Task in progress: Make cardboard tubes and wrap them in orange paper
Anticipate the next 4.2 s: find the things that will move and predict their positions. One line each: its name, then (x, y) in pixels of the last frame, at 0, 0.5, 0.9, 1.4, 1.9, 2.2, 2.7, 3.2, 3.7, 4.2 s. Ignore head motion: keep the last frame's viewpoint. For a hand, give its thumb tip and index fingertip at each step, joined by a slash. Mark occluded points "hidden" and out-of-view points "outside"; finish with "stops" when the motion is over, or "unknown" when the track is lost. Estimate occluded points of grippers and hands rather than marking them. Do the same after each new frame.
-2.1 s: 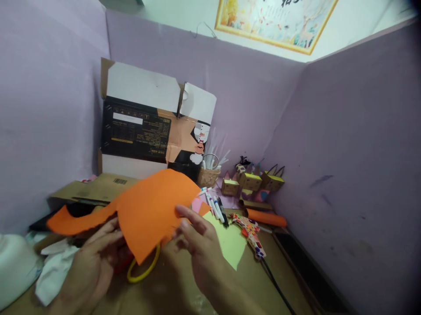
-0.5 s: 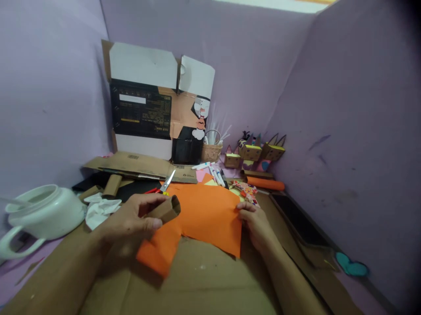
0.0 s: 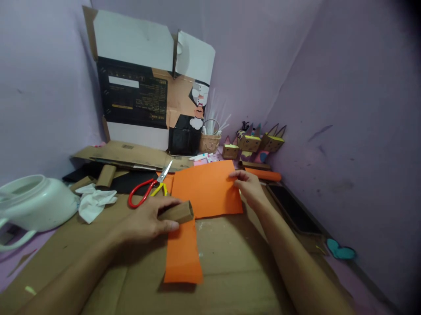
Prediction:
orange paper sheet: (201, 192) (200, 205) (200, 205) (200, 205) (200, 205) (200, 205) (200, 205) (200, 205) (195, 201) (195, 203)
brown cardboard tube: (178, 213) (193, 251) (187, 256) (188, 266) (189, 275) (188, 280) (189, 282) (189, 273) (184, 264) (181, 266)
left hand: (180, 225)/(187, 208) (189, 264)/(198, 238) (156, 285)/(173, 241) (163, 294)/(177, 253) (163, 292)/(181, 266) (161, 295)/(183, 267) (172, 296)/(183, 273) (176, 280)/(182, 264) (180, 258)/(180, 264) (174, 233)/(179, 237)
right hand: (236, 183)/(230, 177) (196, 305)/(203, 237) (192, 294)/(193, 248) (193, 288)/(190, 254) (197, 303)/(196, 257) (197, 301)/(196, 265) (200, 293)/(194, 271) (204, 282)/(199, 255) (200, 291)/(187, 269) (193, 270)/(179, 259)

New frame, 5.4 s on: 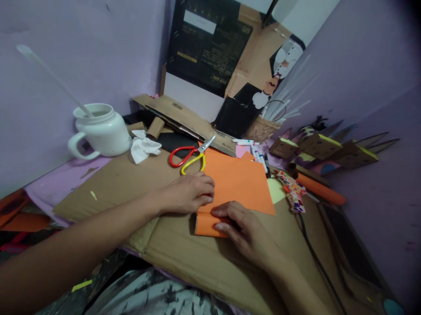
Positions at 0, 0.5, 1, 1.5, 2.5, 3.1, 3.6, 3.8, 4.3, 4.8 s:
orange paper sheet: (234, 184) (232, 183) (225, 178) (230, 180) (219, 186) (236, 202) (241, 227) (244, 195) stops
brown cardboard tube: (212, 225) (216, 221) (214, 218) (217, 222) hidden (331, 268) (323, 271) (278, 245) (270, 244) (273, 250)
left hand: (211, 198)/(210, 202) (204, 224)/(212, 221) (204, 223)/(211, 212) (203, 224)/(210, 210) (237, 165)/(236, 160) (293, 197)/(301, 203) (289, 216)/(300, 214) (265, 242)/(284, 232) (260, 239)/(271, 238) (262, 244)/(272, 241)
right hand: (217, 226)/(213, 218) (219, 244)/(216, 207) (257, 201)/(253, 189) (229, 227)/(227, 205) (259, 266)/(252, 253) (317, 284)/(301, 248) (310, 278)/(301, 255) (275, 261)/(269, 242) (300, 291)/(302, 286) (291, 284)/(291, 278)

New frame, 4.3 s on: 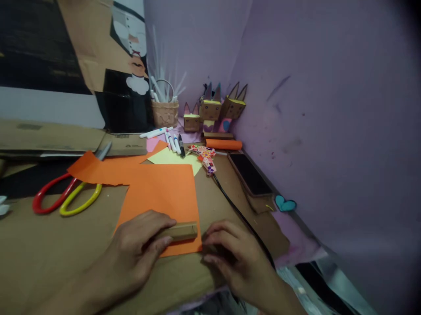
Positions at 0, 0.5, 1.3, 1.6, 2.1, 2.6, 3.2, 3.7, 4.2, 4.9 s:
orange paper sheet: (158, 192) (158, 192) (158, 192) (158, 192) (158, 192) (160, 191) (157, 193) (157, 198) (154, 218) (155, 218)
brown cardboard tube: (176, 233) (184, 234) (181, 236) (181, 236) (181, 234) (182, 232) (183, 232) (184, 237) (184, 241) (183, 245)
right hand: (210, 254)/(206, 251) (206, 252)/(205, 247) (203, 242)/(202, 250) (203, 244)/(202, 250) (204, 245)/(203, 249) (198, 259)/(203, 248) (202, 244)/(206, 252) (201, 249)/(210, 257) stops

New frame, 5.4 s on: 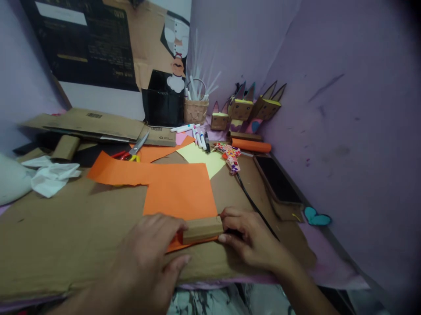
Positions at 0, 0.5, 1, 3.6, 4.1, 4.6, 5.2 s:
orange paper sheet: (178, 190) (178, 190) (179, 190) (189, 185) (190, 185) (184, 185) (183, 184)
left hand: (182, 242)/(185, 231) (178, 238)/(175, 215) (177, 239)/(179, 213) unknown
right hand: (219, 235)/(228, 245) (218, 235)/(229, 244) (218, 235)/(231, 243) (219, 246)/(221, 212) (223, 253)/(225, 216) (221, 239)/(224, 235) (223, 234)/(232, 242)

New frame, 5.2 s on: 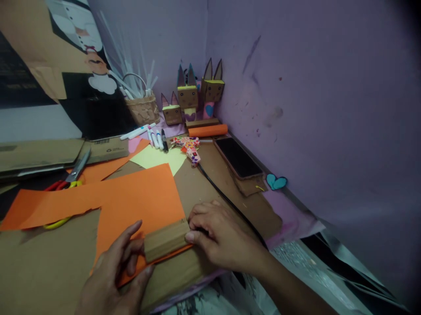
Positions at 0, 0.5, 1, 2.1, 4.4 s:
left hand: (148, 257)/(136, 226) (151, 252)/(136, 229) (144, 255)/(136, 234) (140, 257)/(139, 247) (140, 253)/(140, 231)
right hand: (187, 237)/(197, 242) (186, 251)/(194, 245) (183, 246)/(191, 247) (187, 241)/(191, 247) (207, 221)/(197, 220)

